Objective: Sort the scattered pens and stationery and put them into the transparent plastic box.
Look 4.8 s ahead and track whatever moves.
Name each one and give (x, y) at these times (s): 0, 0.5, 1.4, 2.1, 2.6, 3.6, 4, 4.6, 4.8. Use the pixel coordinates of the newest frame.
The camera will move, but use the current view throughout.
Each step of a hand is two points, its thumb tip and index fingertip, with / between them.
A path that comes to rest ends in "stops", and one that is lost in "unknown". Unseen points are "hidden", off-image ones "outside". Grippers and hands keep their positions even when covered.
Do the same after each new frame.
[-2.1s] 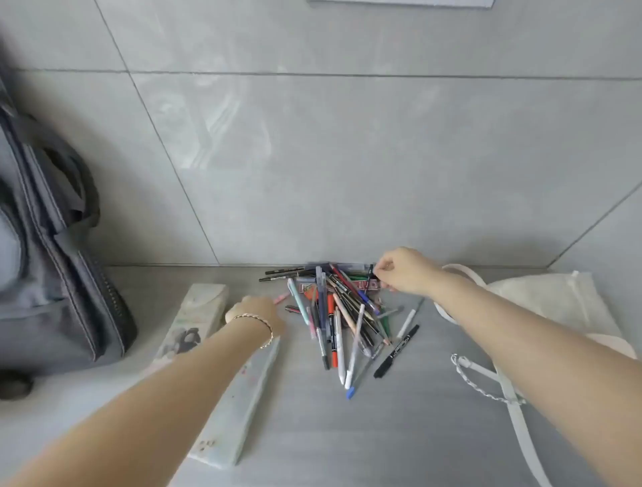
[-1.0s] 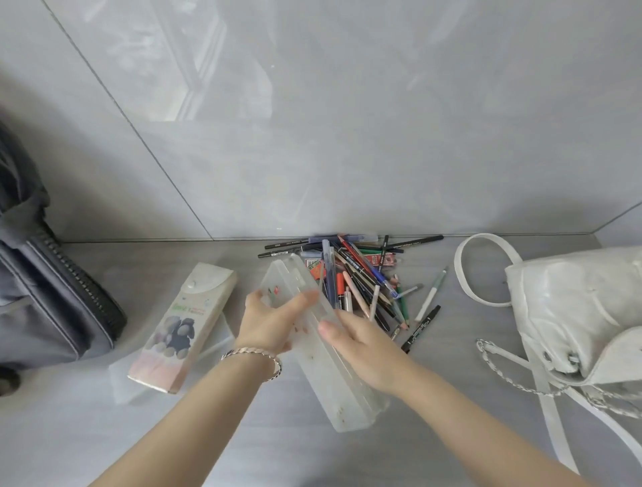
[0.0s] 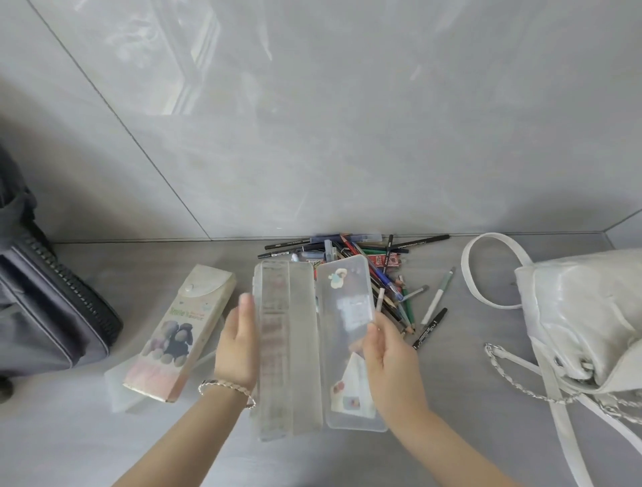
transparent plastic box: (319, 346) (277, 328) (292, 355) (325, 386) (318, 371) (308, 376) (324, 368) (328, 380) (326, 388)
black double-ended marker: hidden hidden (416, 265) (305, 386) (299, 389) (297, 393) (311, 386) (303, 401) (306, 411)
blue pen with yellow label: (382, 277) (381, 276) (378, 273) (309, 410) (314, 382) (309, 382) (330, 411) (326, 402) (323, 432)
white pen: (380, 300) (380, 300) (380, 300) hidden hidden (330, 373) (321, 380) (317, 399) (308, 388)
left hand: (249, 288)/(260, 303) (215, 291)/(230, 306) (241, 303)/(251, 331) (275, 321)/(284, 351) (263, 318)/(275, 349) (251, 330)/(263, 350) (263, 322)/(280, 347) (267, 328)/(281, 352) (269, 333)/(282, 359)
right hand: (369, 321)/(355, 316) (369, 271)/(381, 265) (404, 263)/(398, 265) (290, 370)/(289, 312) (308, 362)/(304, 324) (317, 380)/(313, 322) (304, 373)/(303, 344) (302, 350)/(304, 317) (292, 359)/(295, 329)

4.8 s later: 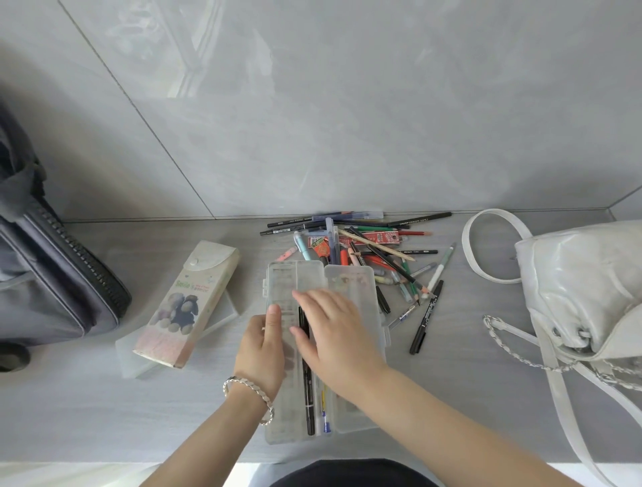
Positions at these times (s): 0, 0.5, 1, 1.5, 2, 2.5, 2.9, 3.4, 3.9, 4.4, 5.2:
transparent plastic box: (326, 349) (304, 333) (297, 344) (328, 344) (321, 331) (305, 334) (312, 335) (328, 347) (349, 370) (348, 366) (346, 355)
black double-ended marker: (307, 374) (285, 350) (280, 362) (310, 363) (303, 350) (289, 355) (293, 356) (315, 366) (336, 387) (336, 385) (333, 373)
blue pen with yellow label: (324, 394) (301, 345) (295, 355) (325, 356) (319, 343) (306, 346) (310, 348) (334, 341) (345, 351) (357, 361) (354, 347)
white pen: (309, 349) (291, 328) (284, 335) (314, 331) (306, 325) (292, 327) (296, 328) hidden hidden hidden (346, 327)
gray pen with blue cap: hidden (385, 332) (369, 291) (322, 358) (314, 353) (300, 357) (304, 359) (329, 370) (347, 402) (348, 395) (345, 382)
small yellow and purple tubes: hidden hidden hidden hidden hidden hidden hidden (330, 272) (338, 289) (330, 297) (327, 287)
small teal tube: hidden hidden hidden (404, 283) (404, 283) (404, 283) (404, 283) (404, 283) (404, 283) (404, 283) (333, 276)
left hand: (272, 300)/(284, 325) (248, 288)/(257, 308) (241, 301)/(254, 320) (274, 299)/(285, 322) (267, 289)/(279, 310) (251, 293)/(265, 314) (256, 294)/(268, 315) (287, 298)/(295, 319) (309, 308)/(318, 335) (308, 308)/(318, 335) (306, 299)/(313, 326)
right hand: (293, 324)/(296, 298) (396, 316)/(386, 310) (380, 312)/(372, 299) (312, 319)/(318, 279) (384, 266)/(377, 261) (391, 281)/(384, 267) (381, 277)/(370, 266) (315, 279)/(329, 311) (315, 277)/(323, 248) (341, 288)/(332, 276) (328, 270)/(326, 252)

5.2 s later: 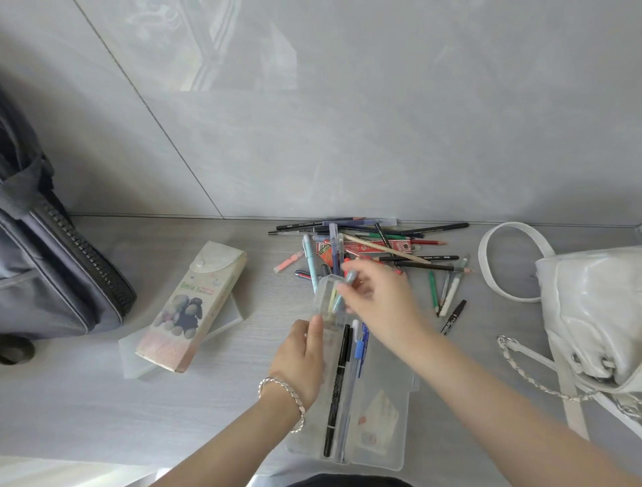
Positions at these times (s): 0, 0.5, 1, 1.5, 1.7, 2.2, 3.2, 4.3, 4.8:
transparent plastic box: (352, 372) (346, 367) (277, 333) (266, 332) (261, 332) (250, 339) (366, 330) (240, 308) (200, 305)
black double-ended marker: (338, 390) (330, 383) (261, 350) (251, 348) (245, 349) (233, 356) (352, 351) (215, 324) (176, 321)
blue pen with yellow label: (361, 363) (357, 354) (282, 325) (272, 323) (265, 322) (255, 329) (367, 338) (234, 320) (195, 316)
white pen: (353, 341) (349, 334) (275, 307) (264, 305) (257, 305) (247, 310) (353, 313) (226, 294) (187, 286)
gray pen with blue cap: (350, 402) (342, 395) (272, 358) (261, 355) (255, 356) (244, 364) (365, 357) (227, 331) (187, 326)
small yellow and purple tubes: (336, 298) (336, 296) (260, 271) (249, 272) (239, 274) (230, 278) (326, 273) (204, 250) (164, 252)
small teal tube: (344, 291) (323, 290) (240, 262) (225, 264) (216, 266) (205, 271) (312, 275) (178, 255) (133, 254)
small pink tube: (288, 262) (288, 262) (288, 262) (288, 262) (288, 262) (277, 240) (342, 385) (190, 365) (136, 364)
orange and black eraser: hidden hidden hidden hidden hidden hidden (375, 337) (200, 293) (161, 291)
left hand: (313, 311)/(319, 338) (310, 303)/(315, 335) (230, 277)/(245, 299) (219, 280)/(234, 303) (212, 282)/(226, 315) (201, 286)/(218, 320) (311, 287)/(324, 305) (171, 263)/(195, 284) (135, 266)/(159, 294)
right hand: (338, 282)/(337, 263) (345, 273)/(337, 259) (328, 255)/(329, 234) (341, 244)/(335, 237) (308, 236)/(306, 229) (274, 240)/(283, 244) (366, 337)/(352, 310) (332, 280)/(320, 271) (270, 315)/(274, 318)

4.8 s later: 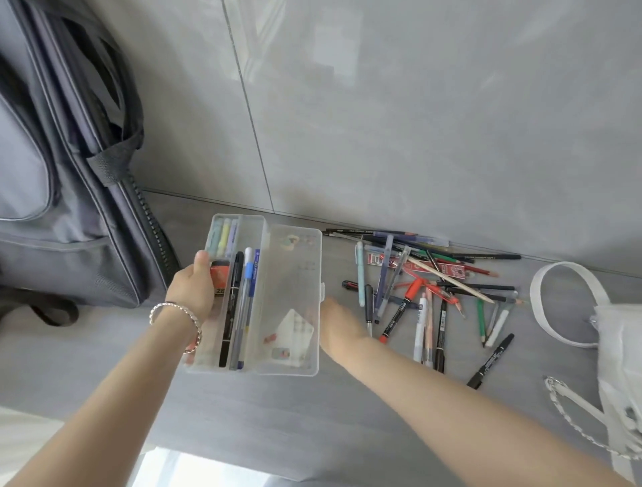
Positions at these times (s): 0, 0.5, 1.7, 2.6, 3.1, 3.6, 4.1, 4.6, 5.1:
transparent plastic box: (255, 297) (294, 293) (380, 302) (402, 317) (404, 343) (392, 367) (387, 355) (393, 386) (384, 363)
black double-ended marker: (231, 309) (272, 303) (363, 293) (391, 313) (375, 359) hidden hidden hidden hidden
blue pen with yellow label: (249, 307) (288, 303) (378, 283) (399, 293) (396, 359) hidden hidden hidden hidden
white pen: (245, 276) (287, 267) hidden hidden (385, 325) hidden hidden hidden hidden
gray pen with blue cap: (241, 316) (280, 311) (375, 293) (402, 307) (389, 369) hidden hidden hidden hidden
small yellow and purple tubes: (229, 239) (274, 231) (339, 249) (352, 262) (359, 272) hidden hidden hidden hidden
small teal tube: (215, 238) (261, 231) (326, 251) (340, 265) (345, 273) hidden hidden hidden hidden
small pink tube: (192, 346) (232, 338) hidden hidden (363, 394) hidden hidden hidden hidden
small pink tube with white label: hidden hidden (357, 347) (343, 378) (335, 395) hidden hidden hidden hidden
orange and black eraser: (219, 277) (263, 270) (345, 295) (368, 307) (356, 321) hidden hidden hidden hidden
left hand: (201, 249)/(216, 280) (248, 239)/(262, 268) (330, 265)/(342, 285) (353, 285)/(358, 299) (333, 287)/(351, 297) (397, 318)/(377, 327) (406, 316)/(372, 321) (409, 337)/(367, 340) (330, 294)/(350, 316)
right hand: (316, 317)/(317, 320) (395, 245)/(394, 242) (352, 335)/(340, 317) (384, 363)/(371, 344) (469, 321)/(429, 323) (374, 380)/(390, 323) (377, 363)/(394, 328) (399, 360)/(394, 320) (455, 339)/(443, 321)

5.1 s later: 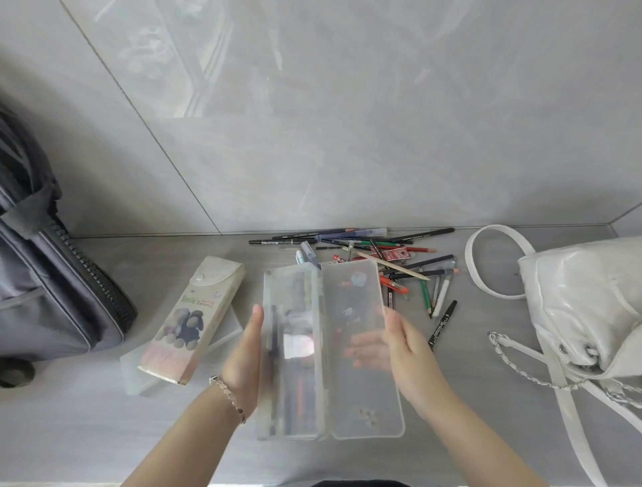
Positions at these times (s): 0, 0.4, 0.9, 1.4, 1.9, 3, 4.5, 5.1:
transparent plastic box: (325, 351) (301, 361) (316, 363) (313, 354) (352, 354) (306, 314) (307, 330) (331, 339)
black double-ended marker: hidden (266, 381) (282, 384) (281, 376) hidden hidden hidden hidden
orange and black eraser: hidden (283, 359) (299, 358) (297, 351) hidden hidden hidden hidden
pair of black markers: hidden (413, 331) (413, 329) (415, 273) (324, 367) (298, 331) (299, 349) (323, 357)
black double-ended marker: hidden (284, 242) (284, 242) (284, 242) (284, 242) (284, 242) (295, 300) (309, 359)
dark blue pen with clear cap: (351, 234) (351, 234) (351, 234) (351, 234) (351, 234) (335, 235) (293, 342) (365, 265)
left hand: (263, 298)/(293, 316) (239, 314)/(251, 330) (257, 315)/(273, 335) (252, 308)/(267, 320) (290, 303)/(307, 314) (260, 270)/(274, 289) (269, 273)/(282, 298) (276, 292)/(290, 310)
right hand: (384, 315)/(374, 302) (459, 367)/(425, 349) (405, 331)/(387, 321) (407, 261)/(407, 266) (309, 337)/(303, 298) (360, 230)/(349, 226) (310, 309)/(303, 325) (375, 292)/(343, 269)

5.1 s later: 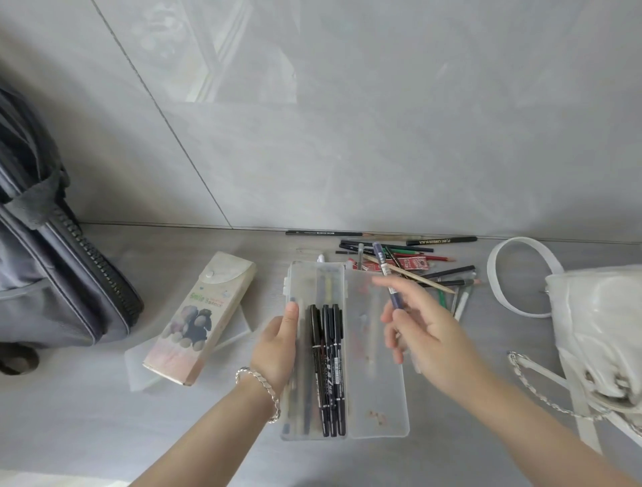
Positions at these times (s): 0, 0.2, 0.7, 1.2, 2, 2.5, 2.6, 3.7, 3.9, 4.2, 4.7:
transparent plastic box: (345, 351) (348, 351) (361, 353) (367, 351) (344, 328) (353, 335) (354, 336) (372, 358) (372, 360) (367, 355) (326, 341)
pair of black markers: (336, 371) (340, 370) (355, 407) (359, 410) (338, 345) (346, 352) (350, 355) (367, 429) (364, 432) (362, 421) (318, 357)
black double-ended marker: (321, 371) (325, 370) (341, 405) (346, 405) (325, 347) (334, 354) (338, 356) hidden hidden hidden (305, 360)
dark blue pen with clear cap: (389, 279) (391, 283) (337, 362) (338, 389) (321, 338) (328, 350) (331, 357) (338, 388) (333, 384) (326, 372) (287, 358)
black pen with gold lettering: (441, 240) (441, 240) (441, 240) (441, 240) (435, 243) (398, 280) (379, 306) (345, 376) (340, 382) (334, 374) (296, 362)
left hand: (290, 298)/(304, 317) (306, 306)/(297, 337) (308, 297)/(324, 321) (310, 292)/(331, 310) (293, 278)/(309, 288) (294, 289)/(301, 292) (296, 290)/(312, 296) (325, 302)/(345, 313) (326, 308)/(340, 316) (315, 305)/(333, 309) (269, 295)/(279, 305)
right hand: (398, 308)/(367, 284) (384, 314)/(377, 301) (311, 339)/(328, 320) (323, 339)/(315, 297) (453, 253)/(445, 242) (367, 283)/(365, 270) (353, 289)/(338, 318) (300, 383)/(331, 316) (305, 390)/(333, 321) (304, 363)/(326, 310) (408, 255)/(401, 250)

